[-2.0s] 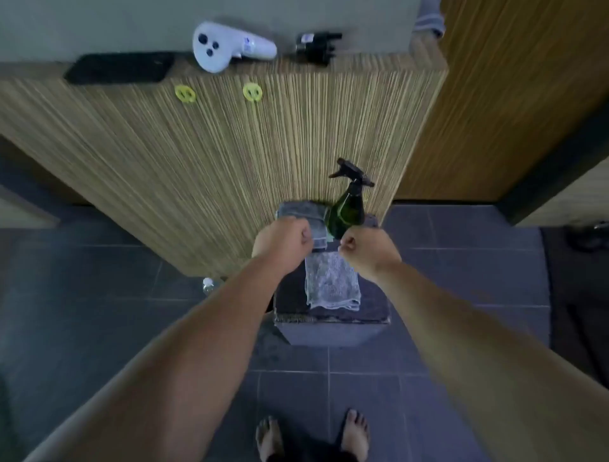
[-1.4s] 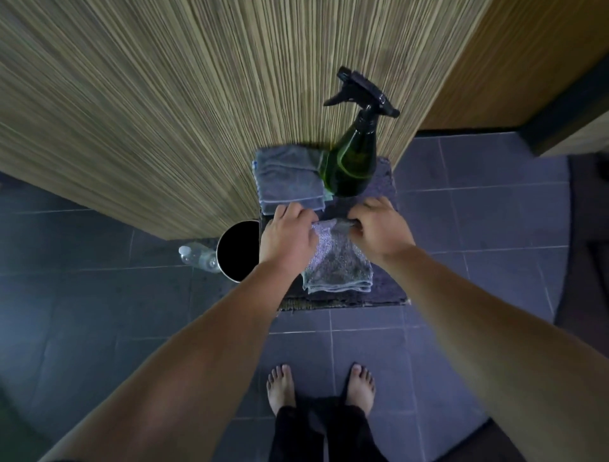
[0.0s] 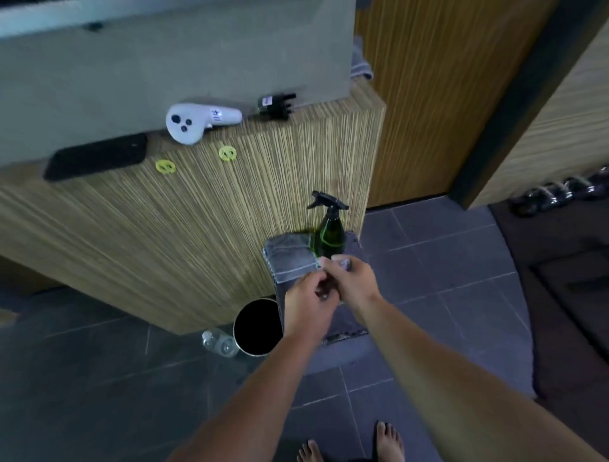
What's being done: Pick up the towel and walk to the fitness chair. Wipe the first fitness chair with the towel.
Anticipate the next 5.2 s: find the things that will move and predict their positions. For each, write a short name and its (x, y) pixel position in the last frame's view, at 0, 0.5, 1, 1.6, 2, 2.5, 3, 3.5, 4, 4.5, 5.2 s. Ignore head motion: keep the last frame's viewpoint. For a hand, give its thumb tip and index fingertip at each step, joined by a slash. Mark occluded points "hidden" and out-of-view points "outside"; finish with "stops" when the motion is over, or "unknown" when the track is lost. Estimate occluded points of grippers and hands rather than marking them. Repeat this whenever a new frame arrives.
light gray folded towel: (333, 271) (394, 251) outside outside outside hidden hidden hidden hidden hidden hidden
left hand: (334, 289)/(335, 281) (369, 266)/(366, 239) outside outside outside unknown
right hand: (320, 261)/(330, 273) (400, 233)/(402, 235) outside outside outside unknown

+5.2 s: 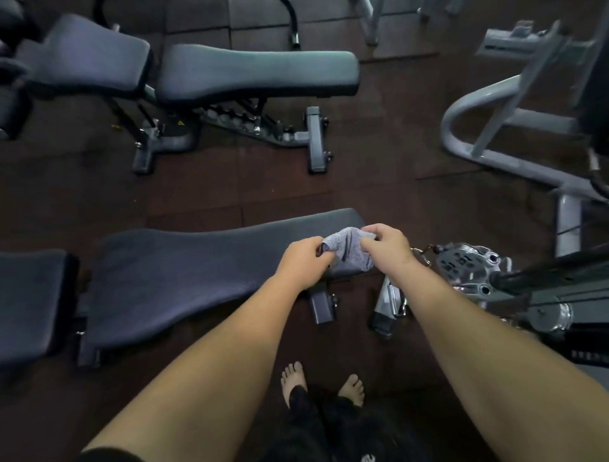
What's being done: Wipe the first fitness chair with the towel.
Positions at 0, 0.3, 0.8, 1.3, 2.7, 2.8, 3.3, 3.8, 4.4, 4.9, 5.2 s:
light gray folded towel: (348, 248) (335, 247) (336, 254) (333, 243) (341, 249) (341, 224) (352, 226) (334, 225) (322, 228) (320, 228) (338, 227)
left hand: (329, 254)/(320, 261) (322, 254)/(316, 256) (322, 278)/(321, 260) (307, 233)/(301, 227) (294, 252)/(285, 232) (294, 252)/(285, 232) (294, 252)/(285, 233) (281, 248)/(269, 229) (259, 252)/(248, 233) stops
right hand: (363, 245)/(358, 235) (354, 239)/(357, 231) (356, 269)/(347, 257) (350, 226)/(346, 221) (324, 243)/(326, 223) (324, 222)/(329, 205) (342, 225)/(348, 208) (316, 221)/(325, 205) (305, 222)/(318, 208) (298, 222)/(309, 208) (320, 222)/(329, 208)

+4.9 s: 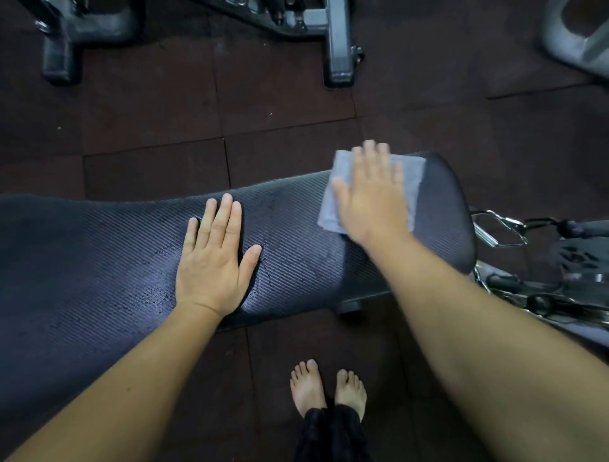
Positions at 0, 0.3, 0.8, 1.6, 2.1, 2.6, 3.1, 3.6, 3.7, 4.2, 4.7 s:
light gray folded towel: (372, 193) (407, 192) (382, 194) (388, 221) (395, 248) (410, 246) (408, 243) (406, 200) (349, 204) (316, 213) (217, 225)
left hand: (252, 244)/(229, 204) (252, 243)/(229, 205) (251, 243)/(228, 204) (253, 243)/(227, 203) (252, 243)/(228, 203) (252, 244)/(228, 204) (252, 244)/(228, 205) (252, 245)/(228, 205) (251, 245)/(228, 205) (248, 246)/(227, 204) (139, 258)/(124, 214)
right hand: (328, 182)/(349, 151) (373, 181)/(387, 150) (358, 185)/(369, 153) (347, 213)/(371, 179) (364, 233)/(395, 202) (372, 230)/(406, 204) (382, 219)/(419, 197) (368, 181)/(402, 157) (318, 185)/(348, 157) (281, 203)/(307, 169) (177, 217)/(202, 184)

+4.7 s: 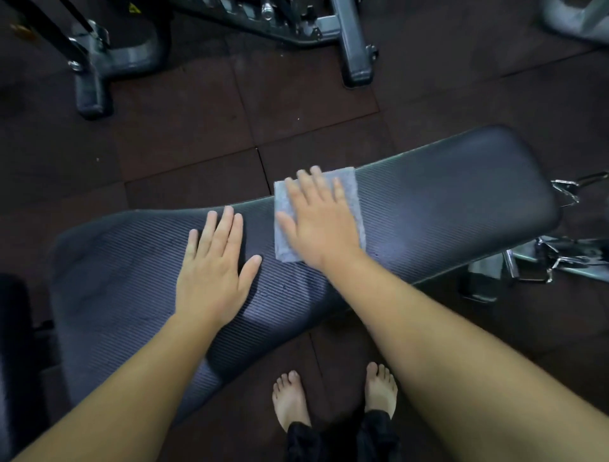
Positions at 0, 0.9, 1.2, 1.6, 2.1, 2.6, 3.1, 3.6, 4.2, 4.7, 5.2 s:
light gray folded towel: (319, 214) (358, 203) (394, 203) (383, 235) (385, 260) (394, 260) (375, 252) (315, 239) (277, 224) (252, 216) (257, 220)
left hand: (254, 254)/(231, 216) (251, 256)/(231, 218) (252, 256)/(231, 218) (251, 256)/(230, 218) (251, 256)/(229, 217) (251, 256)/(230, 218) (219, 264)/(199, 220) (142, 280)/(120, 239) stops
right hand: (285, 211)/(296, 179) (315, 193)/(336, 162) (362, 195)/(379, 162) (349, 233)/(363, 194) (360, 250)/(381, 214) (366, 250)/(392, 217) (339, 239)/(372, 210) (283, 234)/(308, 197) (244, 207)/(277, 185) (204, 203)/(236, 195) (220, 213)/(247, 193)

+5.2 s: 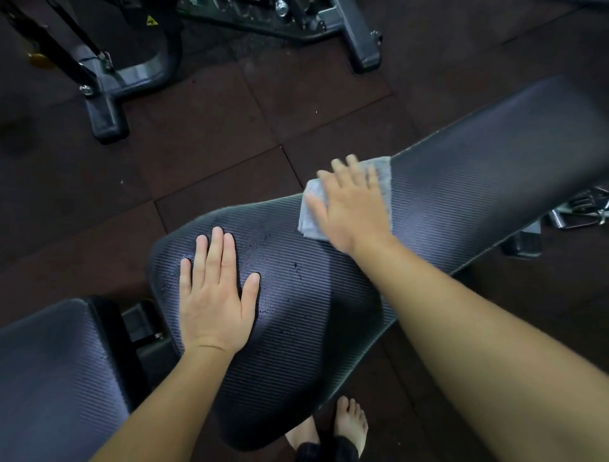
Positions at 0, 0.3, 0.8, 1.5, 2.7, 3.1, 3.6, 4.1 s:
light gray folded towel: (346, 198) (419, 179) (420, 205) (349, 308) (304, 344) (308, 348) (291, 313) (288, 257)
left hand: (250, 272)/(220, 238) (249, 272)/(220, 237) (250, 273)/(220, 237) (250, 272)/(220, 237) (103, 360)/(75, 321) stops
right hand: (314, 195)/(327, 175) (383, 169)/(404, 144) (389, 201)/(411, 168) (323, 311)/(333, 261) (257, 350)/(285, 302) (267, 348)/(300, 305) (253, 310)/(284, 267) (245, 271)/(267, 223)

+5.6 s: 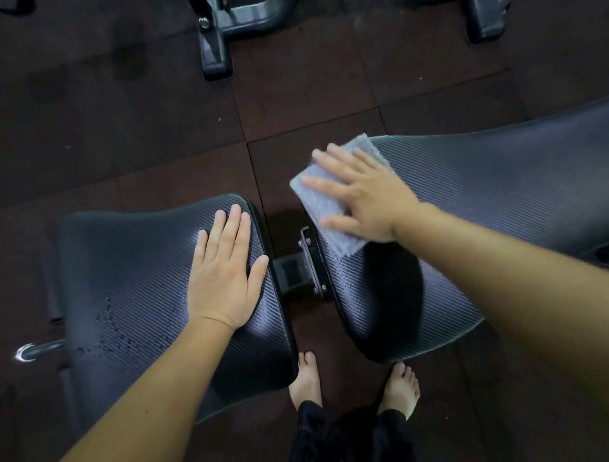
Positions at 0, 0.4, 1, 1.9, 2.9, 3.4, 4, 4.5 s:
light gray folded towel: (344, 194) (344, 205) (369, 222) (426, 297) (410, 306) (278, 288) (189, 276) (200, 256)
left hand: (258, 254)/(238, 216) (259, 253)/(238, 215) (259, 253)/(237, 215) (259, 253)/(237, 215) (380, 286)/(365, 278) (256, 267)/(246, 293) (116, 304)/(100, 266) (120, 301)/(97, 265)
right hand: (322, 218)/(308, 174) (325, 228)/(310, 186) (331, 228)/(348, 182) (382, 293)/(413, 251) (370, 299)/(398, 255) (255, 292)/(268, 248) (144, 286)/(163, 236) (164, 274)/(183, 226)

